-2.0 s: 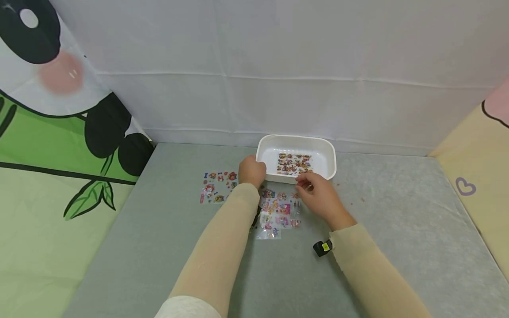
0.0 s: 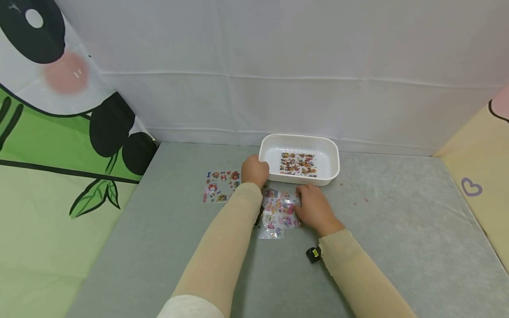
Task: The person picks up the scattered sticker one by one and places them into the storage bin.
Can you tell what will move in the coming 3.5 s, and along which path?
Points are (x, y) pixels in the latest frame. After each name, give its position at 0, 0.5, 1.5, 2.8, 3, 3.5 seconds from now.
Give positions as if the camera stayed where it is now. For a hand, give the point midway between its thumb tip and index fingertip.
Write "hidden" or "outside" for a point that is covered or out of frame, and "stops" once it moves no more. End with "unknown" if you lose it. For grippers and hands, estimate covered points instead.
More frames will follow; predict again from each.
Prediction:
clear sticker sheet with pink figures: (283, 208) (284, 208) (284, 207) (297, 199) (299, 195) (306, 186)
right hand: (288, 198) (290, 196) (292, 197) (306, 183) (309, 179) (316, 170)

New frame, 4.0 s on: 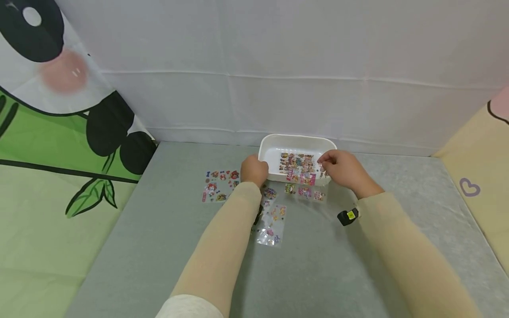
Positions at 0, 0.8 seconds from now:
clear sticker sheet with pink figures: (307, 178) (307, 159)
right hand: (314, 163) (315, 147)

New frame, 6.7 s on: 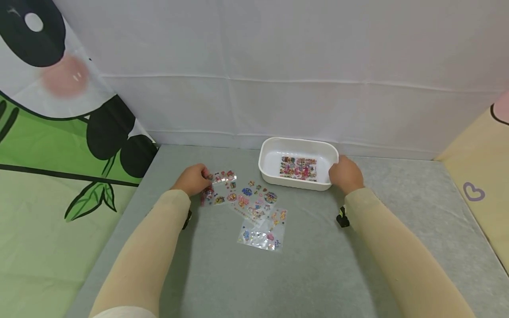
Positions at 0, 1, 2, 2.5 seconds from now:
clear sticker sheet with red and brown figures: (219, 188) (219, 184) (236, 174) hidden
left hand: (201, 181) (201, 172) (218, 161) unknown

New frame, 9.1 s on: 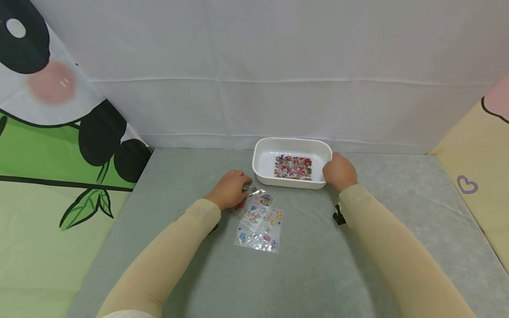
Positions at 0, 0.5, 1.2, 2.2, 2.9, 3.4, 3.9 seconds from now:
clear sticker sheet with blue and pink cartoons: (254, 204) (255, 204) (251, 207) (252, 185) (257, 175) (262, 169) hidden
left hand: (244, 188) (240, 194) (239, 190) (237, 171) (240, 163) (247, 157) unknown

